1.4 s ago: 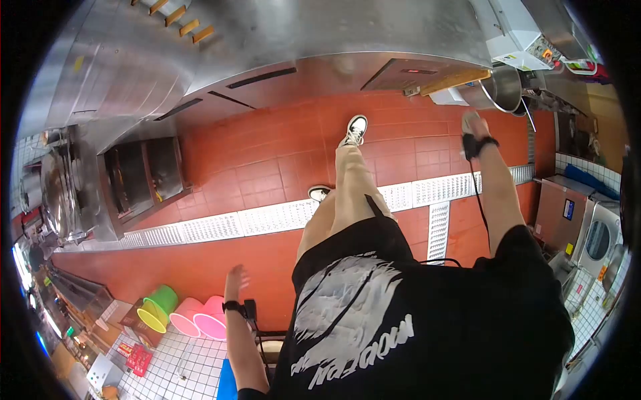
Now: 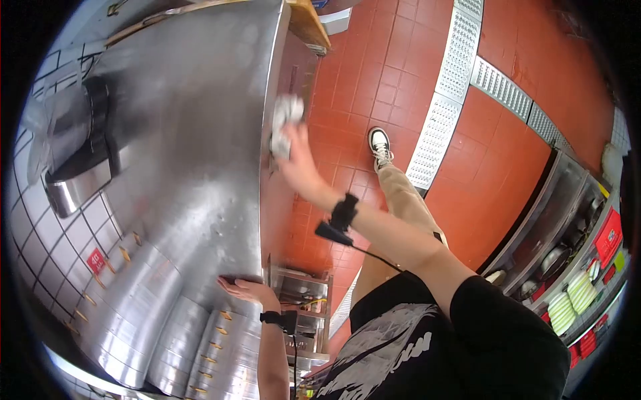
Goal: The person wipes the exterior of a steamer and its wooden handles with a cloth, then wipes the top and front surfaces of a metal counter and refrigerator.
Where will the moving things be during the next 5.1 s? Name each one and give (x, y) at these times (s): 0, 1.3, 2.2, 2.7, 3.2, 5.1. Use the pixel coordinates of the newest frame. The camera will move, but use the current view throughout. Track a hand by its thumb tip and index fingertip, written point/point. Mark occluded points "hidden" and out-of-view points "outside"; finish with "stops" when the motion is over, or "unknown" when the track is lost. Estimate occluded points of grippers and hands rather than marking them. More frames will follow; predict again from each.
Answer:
white cleaning cloth: (285, 122) (301, 147) (360, 233) (276, 208) (274, 203) (285, 277)
left hand: (235, 281)/(219, 278) (236, 278)/(220, 277) (286, 314)/(281, 306) (274, 289)/(267, 300) (271, 281)/(269, 297) (273, 280)/(266, 296)
right hand: (280, 155)/(278, 127) (301, 158)/(298, 157) (355, 224)/(352, 224) (269, 214)/(266, 193) (268, 200)/(268, 207) (268, 284)/(261, 289)

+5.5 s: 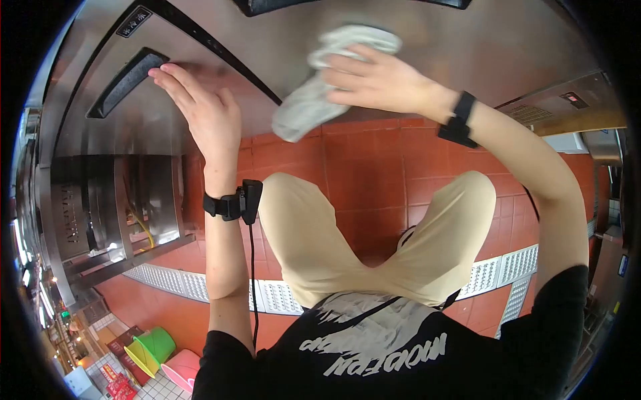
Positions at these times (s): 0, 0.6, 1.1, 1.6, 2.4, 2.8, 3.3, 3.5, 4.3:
white cleaning cloth: (325, 80) (433, 118) (321, 122) (395, 121) (296, 129) (418, 116) (430, 117) (437, 117) (477, 122)
left hand: (215, 87)/(169, 62) (232, 80)/(170, 65) (230, 76)/(167, 67) (222, 88)/(172, 64) (226, 88)/(182, 54) (219, 86)/(171, 59) (220, 82)/(174, 59) (224, 80)/(174, 61) (359, 112)/(360, 75)
right hand: (356, 88)/(340, 91) (440, 106)/(427, 102) (321, 117)/(314, 111) (411, 114)/(401, 107) (314, 114)/(304, 109) (430, 115)/(431, 109) unknown

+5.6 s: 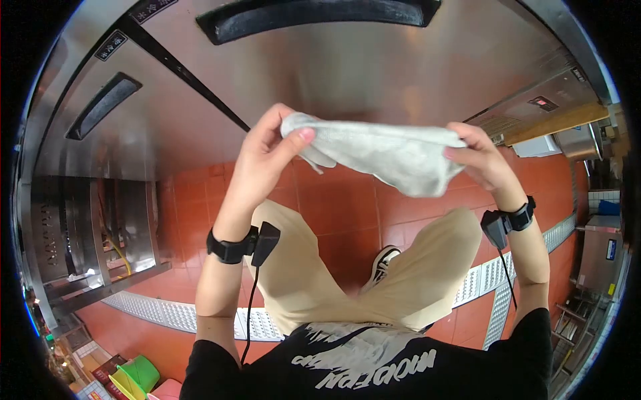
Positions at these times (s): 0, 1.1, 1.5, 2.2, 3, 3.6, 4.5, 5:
white cleaning cloth: (386, 152) (389, 170) (382, 146) (411, 139) (486, 55) (211, 145) (134, 85) (93, 150)
left hand: (309, 129)/(308, 121) (382, 191)/(376, 152) (385, 174)/(375, 141) (231, 143)/(220, 95) (226, 137)/(199, 97) (197, 159)/(165, 131) (148, 101)/(120, 97) (104, 150)/(79, 154)
right hand: (451, 149)/(437, 139) (405, 176)/(394, 162) (402, 144)/(379, 141) (415, 132)/(416, 130) (492, 61)/(495, 47) (231, 140)/(236, 118) unknown

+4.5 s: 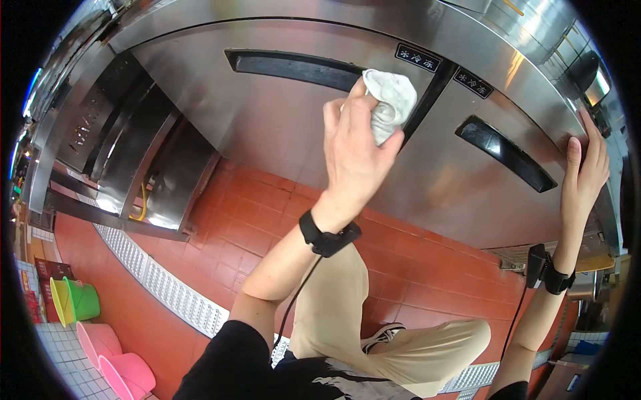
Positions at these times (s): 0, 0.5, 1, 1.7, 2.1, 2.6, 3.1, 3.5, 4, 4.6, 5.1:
white cleaning cloth: (389, 102) (279, 102) (512, 193) (243, 76) (152, 79) (229, 21) (310, 62) (181, 105) (208, 97) (272, 84) (310, 205)
left hand: (386, 125)/(372, 98) (290, 115)/(261, 90) (516, 210)/(542, 196) (209, 69)/(217, 31) (127, 76)/(125, 81) (263, 28)/(224, 19) (307, 79)/(321, 68) (172, 96)/(164, 86) unknown
right hand: (574, 137)/(580, 112) (583, 164)/(591, 135) (585, 178)/(601, 159) (581, 182)/(603, 164) (579, 179)/(603, 159) (574, 177)/(602, 155) (573, 179)/(601, 164) (568, 168)/(601, 154) unknown

